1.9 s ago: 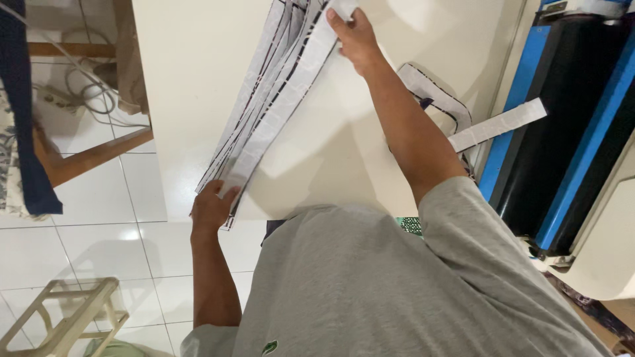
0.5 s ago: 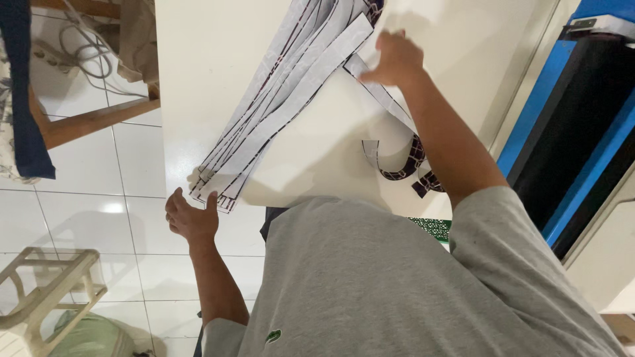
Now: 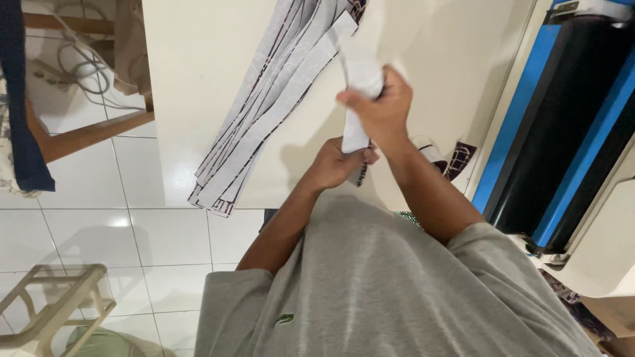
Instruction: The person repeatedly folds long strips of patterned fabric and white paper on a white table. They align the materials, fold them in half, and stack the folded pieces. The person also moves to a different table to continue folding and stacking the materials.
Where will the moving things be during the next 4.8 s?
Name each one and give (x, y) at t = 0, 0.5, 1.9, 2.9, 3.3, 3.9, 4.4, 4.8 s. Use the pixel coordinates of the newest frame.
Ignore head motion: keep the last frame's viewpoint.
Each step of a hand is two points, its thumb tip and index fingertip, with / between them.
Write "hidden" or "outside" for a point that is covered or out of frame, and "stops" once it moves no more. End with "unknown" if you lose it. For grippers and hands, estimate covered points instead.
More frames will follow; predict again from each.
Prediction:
white-backed fabric strip: (359, 104) (285, 105) hidden hidden hidden hidden hidden hidden
white-backed fabric strip: (449, 161) (449, 161) (313, 101) hidden hidden hidden hidden hidden
left hand: (366, 158)/(364, 141) (226, 189)/(204, 180) (247, 176)/(218, 157) (445, 316)/(447, 291) (465, 327)/(468, 306) (558, 349)/(556, 330) (594, 326)/(583, 309) outside
right hand: (352, 89)/(366, 86) (397, 49)/(413, 54) (370, 132)/(377, 123) (410, 342)/(405, 339) (438, 346)/(434, 341) outside outside (622, 343)/(613, 337)

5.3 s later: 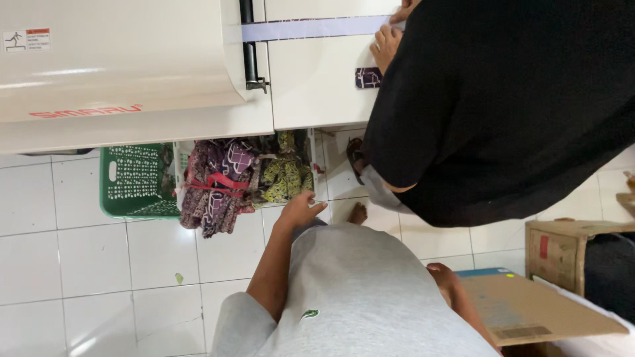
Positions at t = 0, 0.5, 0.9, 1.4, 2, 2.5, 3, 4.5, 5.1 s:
purple patterned fabric strip: (369, 77) (369, 77) (369, 77) (369, 77) (469, 80) (447, 84) (452, 79) outside outside
left hand: (325, 205)/(312, 195) (341, 196)/(327, 188) (332, 173)/(322, 162) (315, 156)/(307, 149) (373, 88)/(361, 89) (352, 92)/(347, 101) (351, 81)/(351, 92) (386, 25)/(355, 13) (433, 49)/(409, 34)
right hand: (416, 263)/(417, 261) (402, 156)/(399, 154) (385, 171)/(384, 168) (378, 99)/(382, 96) (477, 52)/(479, 53) (471, 54)/(467, 55) (462, 52)/(456, 53) (617, 29)/(616, 37) (612, 36)/(614, 37)

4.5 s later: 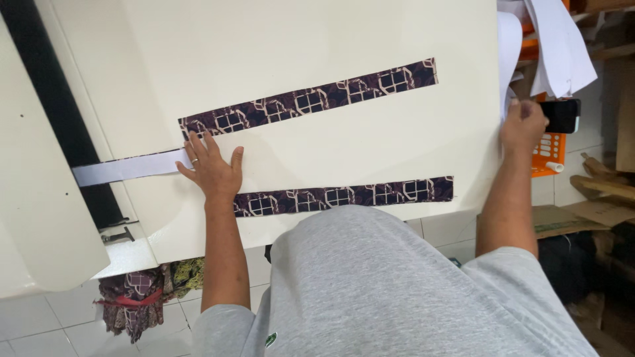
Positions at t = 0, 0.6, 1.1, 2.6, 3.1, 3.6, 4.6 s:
purple patterned fabric strip: (310, 100) (310, 100) (310, 100) (310, 100) (312, 113) (304, 113) (173, 123)
white interfacing strip: (508, 89) (508, 98) (531, 135) (300, 102) (302, 103) (301, 102) (152, 116)
left hand: (242, 147)/(207, 133) (295, 173)/(269, 155) (314, 175)/(299, 158) (197, 130)/(191, 137) (199, 133)/(188, 137) (195, 137)/(192, 138) (134, 113)/(102, 125)
right hand: (515, 102)/(518, 105) (510, 109)/(514, 109) (560, 89)/(560, 84) (428, 72)/(433, 77) (430, 77)/(436, 78) (428, 76)/(441, 77) (306, 119)/(305, 96)

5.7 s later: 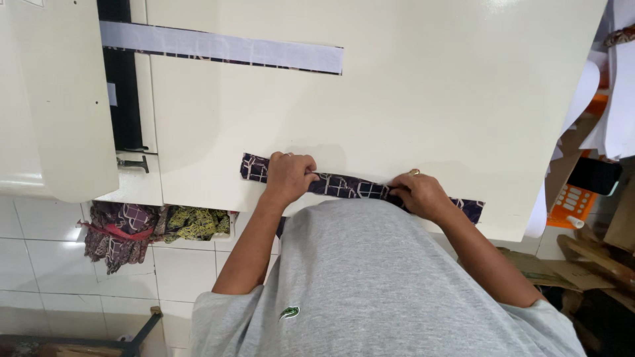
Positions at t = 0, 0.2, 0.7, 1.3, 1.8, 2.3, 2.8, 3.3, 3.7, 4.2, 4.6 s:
purple patterned fabric strip: (357, 187) (361, 189) (370, 137) (378, 126) stops
white interfacing strip: hidden hidden hidden hidden (567, 123) (563, 146) (628, 140) (382, 162) (327, 180) (380, 136) (382, 121)
left hand: (319, 175)/(313, 172) (318, 171)/(314, 172) (271, 120)/(249, 120) (261, 165)/(210, 139) (279, 152)/(244, 128) outside/(357, 336) outside (358, 255)/(393, 201) (255, 149)/(263, 145) (252, 122)/(251, 119) (249, 116)/(243, 116)
right hand: (394, 191)/(394, 187) (398, 187)/(396, 183) (459, 139)/(469, 133) (426, 189)/(462, 159) (553, 151)/(546, 159) (549, 158)/(556, 158) (625, 150)/(631, 148) (406, 222)/(400, 211) (422, 205)/(420, 204) (498, 151)/(502, 143) (502, 125)/(506, 124)

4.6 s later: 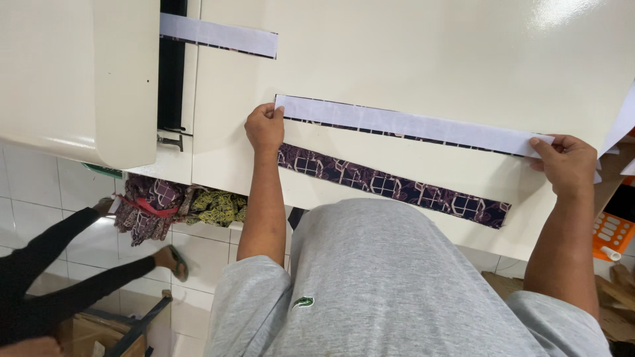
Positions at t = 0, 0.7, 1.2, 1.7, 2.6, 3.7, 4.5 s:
purple patterned fabric strip: (407, 136) (407, 136) (409, 125) (407, 122) (280, 76) (253, 72) (253, 72)
white interfacing strip: (409, 124) (408, 127) (408, 124) (407, 123) (281, 73) (253, 67) (253, 67)
purple patterned fabric strip: (392, 185) (392, 185) (392, 185) (392, 185) (392, 185) (375, 188) (390, 144)
left hand: (280, 108)/(274, 107) (281, 110)/(271, 110) (278, 113)/(276, 113) (317, 129)/(303, 110) (229, 66)/(193, 62) (312, 171)/(302, 161) (284, 120)/(272, 119)
right hand: (535, 140)/(540, 140) (530, 151)/(543, 146) (530, 148)/(545, 149) (528, 158)/(519, 151) (392, 126)/(396, 105) (421, 204)/(429, 196) (498, 164)/(505, 158)

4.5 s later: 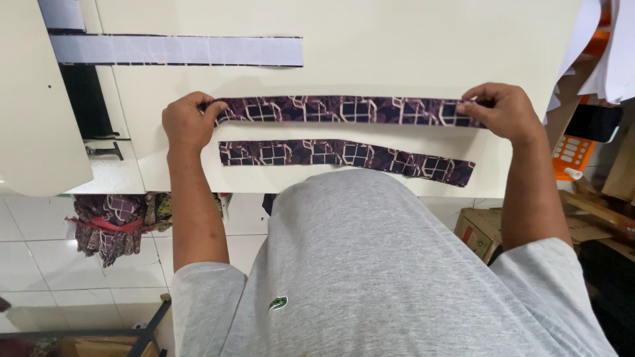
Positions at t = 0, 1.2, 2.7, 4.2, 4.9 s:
purple patterned fabric strip: (347, 109) (351, 95) (351, 95) (341, 95) (309, 89)
white interfacing strip: hidden (553, 97) (361, 119) (341, 95) (311, 90)
left hand: (227, 104)/(213, 105) (270, 131)/(245, 111) (232, 132)/(222, 129) (262, 107)/(222, 99) (237, 97)/(197, 93)
right hand: (459, 110)/(464, 102) (540, 117)/(544, 117) (499, 97)/(498, 99) (484, 95)/(489, 98) (402, 117)/(409, 94)

